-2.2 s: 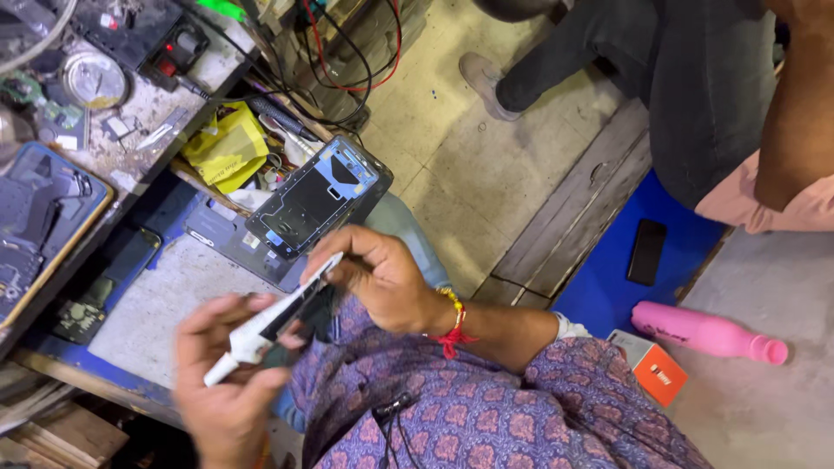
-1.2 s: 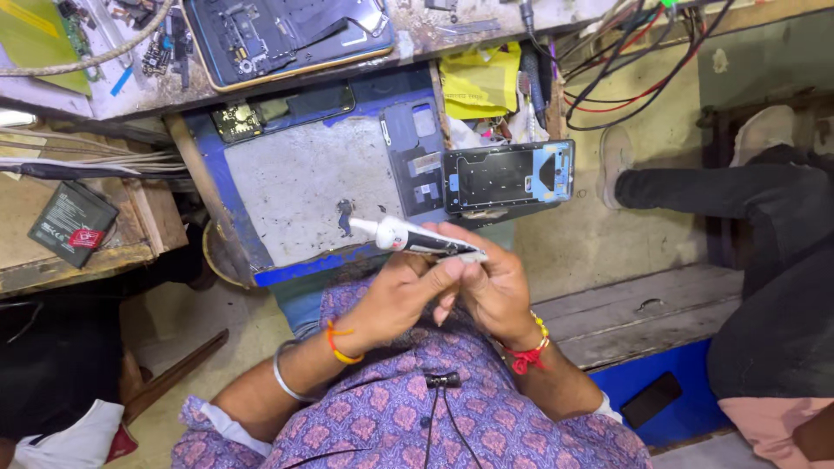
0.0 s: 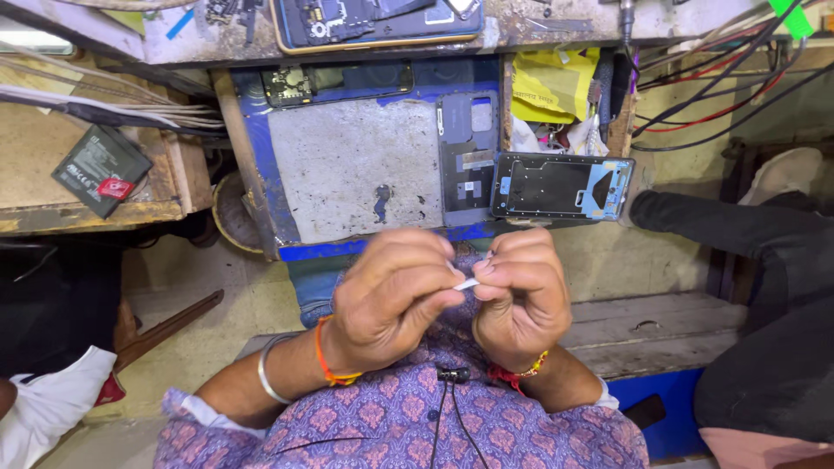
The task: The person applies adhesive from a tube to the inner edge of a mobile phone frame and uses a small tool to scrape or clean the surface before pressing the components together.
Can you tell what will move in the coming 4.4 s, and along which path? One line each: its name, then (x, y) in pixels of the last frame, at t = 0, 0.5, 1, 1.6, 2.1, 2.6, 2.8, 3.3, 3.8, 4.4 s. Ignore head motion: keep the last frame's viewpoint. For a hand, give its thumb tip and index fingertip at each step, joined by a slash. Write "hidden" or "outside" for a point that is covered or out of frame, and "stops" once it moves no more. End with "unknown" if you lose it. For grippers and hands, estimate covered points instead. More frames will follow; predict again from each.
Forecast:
white and black adhesive tube: (465, 283) (478, 296) (472, 283) (478, 304) (474, 281) (483, 269) (486, 278) (480, 277) (463, 292) (470, 342)
left hand: (458, 311)/(438, 274) (486, 302)/(469, 283) (466, 290)/(446, 281) (486, 309)/(467, 297) (476, 283)/(458, 273) (484, 277)/(469, 268) (485, 284)/(475, 270) (490, 280)/(463, 282) (481, 314)/(491, 252) (477, 347)/(449, 341)
right hand: (474, 282)/(488, 273) (475, 300)/(486, 284) (474, 293)/(471, 274) (467, 322)/(479, 287) (466, 276)/(476, 267) (484, 274)/(489, 263) (472, 275)/(485, 264) (495, 280)/(495, 281) (477, 299)/(478, 279) (479, 351)/(509, 339)

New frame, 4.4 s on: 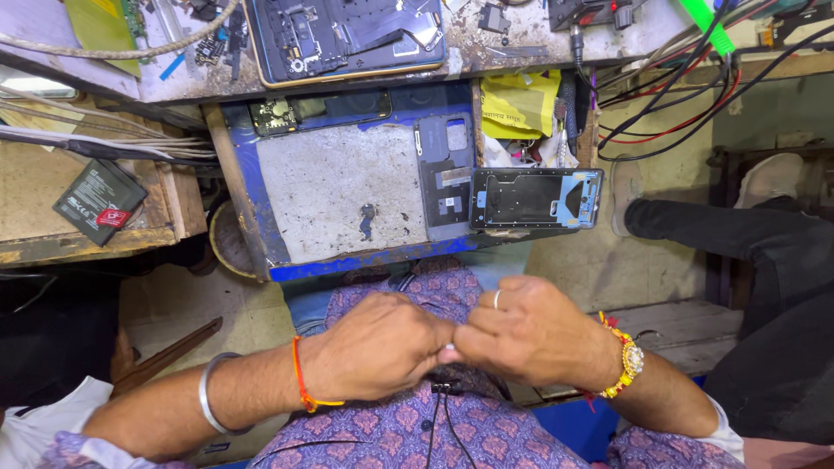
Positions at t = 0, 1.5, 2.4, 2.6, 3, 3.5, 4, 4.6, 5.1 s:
white and black adhesive tube: (450, 348) (421, 231) (402, 226) (415, 234) (436, 306) (434, 283) (418, 260) (413, 264) (413, 266)
small white tube cap: hidden (396, 291) (386, 285) hidden hidden hidden (360, 258) stops
left hand: (456, 352)/(431, 349) (429, 260)/(440, 212) (415, 249)/(421, 204) (426, 246)/(430, 213) (441, 315)/(434, 279) (440, 298)/(439, 246) (436, 302)/(398, 223) (450, 291)/(446, 261) (442, 295)/(441, 278)
right hand: (459, 356)/(487, 343) (565, 411)/(534, 370) (599, 221)/(547, 271) (498, 252)/(504, 231) (462, 314)/(445, 294) (438, 297)/(434, 278) (466, 257)/(456, 246) (453, 271)/(448, 258) (459, 290)/(452, 263)

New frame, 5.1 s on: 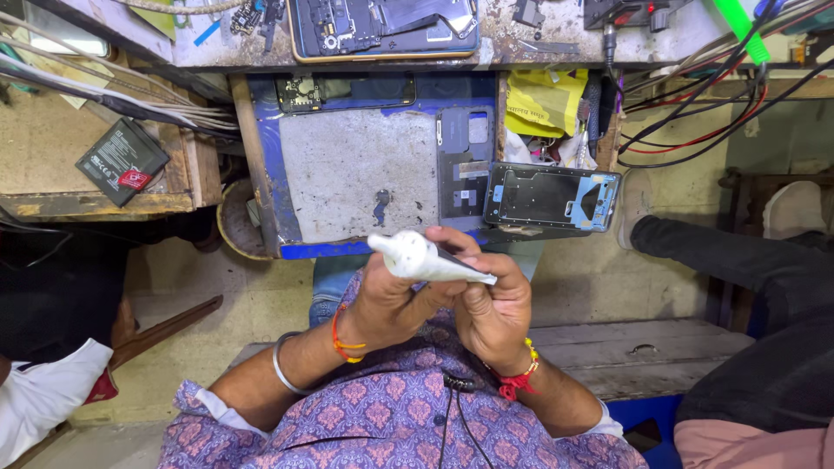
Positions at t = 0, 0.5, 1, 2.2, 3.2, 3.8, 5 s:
white and black adhesive tube: (430, 261) (434, 293) (531, 253) (422, 251) (414, 181) stops
small white tube cap: (379, 244) (374, 297) (479, 237) (372, 253) (377, 227) stops
left hand: (458, 293)/(459, 276) (446, 280)/(450, 312) (483, 259)/(481, 200) outside/(529, 437) outside (495, 209)/(504, 199) (490, 261)/(488, 257)
right hand: (476, 289)/(470, 261) (461, 319)/(441, 273) (563, 272)/(568, 231) (445, 255)/(439, 226) (556, 72)/(563, 61) (570, 67)/(574, 57) (511, 266)/(515, 261)

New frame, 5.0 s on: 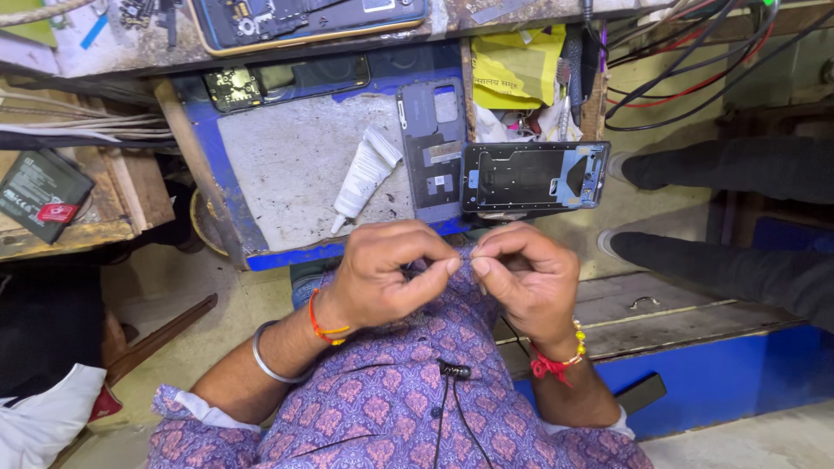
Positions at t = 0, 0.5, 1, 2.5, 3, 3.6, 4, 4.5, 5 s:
small thin scraping tool: (469, 258) (546, 236) (518, 198) (475, 168) (481, 171) (475, 171) (472, 177) (473, 189) (469, 198)
left hand: (452, 264)/(449, 260) (467, 285)/(443, 289) (464, 235)/(464, 206) (472, 226)/(433, 135) stops
right hand: (480, 261)/(484, 255) (566, 235)/(574, 228) (532, 206)/(536, 192) (484, 171)/(482, 154) (496, 176)/(497, 159) (484, 180)/(486, 164) (482, 186)/(482, 172) (481, 195)/(482, 181) (480, 205)/(481, 191)

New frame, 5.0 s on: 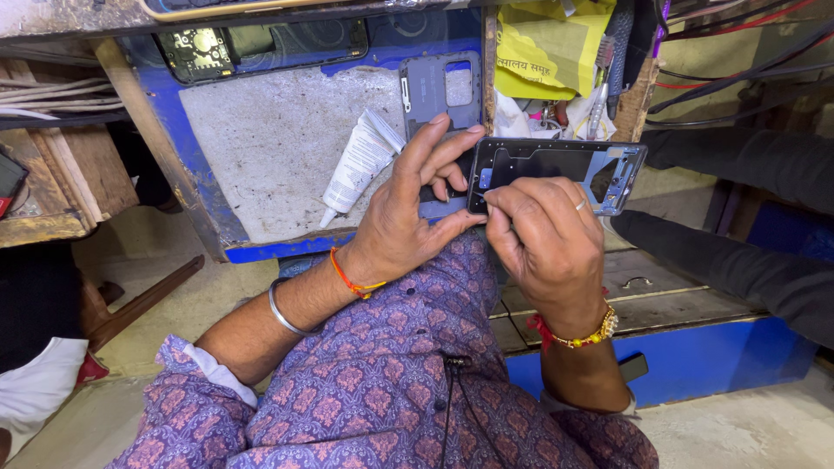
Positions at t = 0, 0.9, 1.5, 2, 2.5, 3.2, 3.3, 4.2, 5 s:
small thin scraping tool: (482, 197) (477, 215) (502, 164) (484, 159) (487, 153) (488, 152) (488, 150) (493, 151) (505, 153)
left hand: (482, 222)/(441, 122) (480, 222)/(441, 123) (484, 227)/(443, 122) (483, 223)/(444, 117) (483, 226)/(444, 117) (480, 222)/(450, 128) (483, 222)/(454, 130) (481, 224)/(455, 139) (485, 225)/(457, 141)
right hand: (494, 204)/(498, 192) (488, 228)/(490, 212) (517, 175)/(529, 173) (492, 170)/(505, 165) (494, 166)/(506, 160) (494, 163)/(510, 169) (494, 162)/(509, 167) (500, 160)/(517, 168) (507, 159)/(523, 167)

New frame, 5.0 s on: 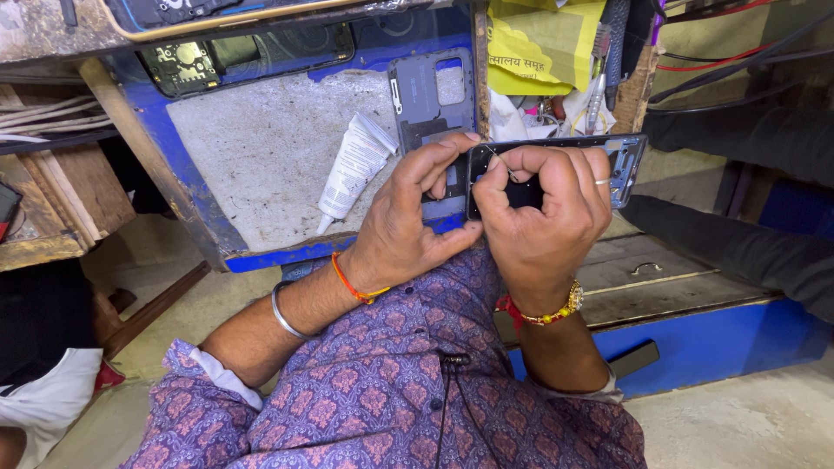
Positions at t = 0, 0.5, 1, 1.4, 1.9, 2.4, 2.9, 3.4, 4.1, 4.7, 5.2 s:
white and black adhesive tube: (356, 167) (356, 167) (356, 167) (356, 167) (356, 167) (356, 167) (356, 167) (373, 162) (513, 245) (533, 246) (583, 208)
small white tube cap: (323, 224) (323, 224) (323, 224) (323, 224) (323, 224) (323, 224) (323, 224) hidden hidden (472, 241) (296, 140)
small thin scraping tool: (496, 156) (511, 157) (520, 157) (561, 149) (617, 169) (637, 197) hidden hidden hidden hidden hidden
left hand: (481, 228)/(446, 148) (487, 229)/(448, 148) (490, 227)/(453, 150) (490, 226)/(453, 150) (520, 234)/(532, 154) (503, 220)/(494, 162) (404, 266)/(380, 289) (377, 197)/(351, 158) (472, 302)/(478, 266) (472, 257)/(476, 231) (323, 144)/(338, 108)
right hand: (499, 162)/(516, 170) (514, 164)/(529, 171) (522, 162)/(538, 171) (564, 162)/(577, 170) (610, 181)/(625, 191) (639, 192)/(660, 194) (557, 14)/(561, 7) (502, 195)/(503, 167) (536, 265)/(523, 230) (538, 274)/(534, 225) (582, 226)/(597, 196)

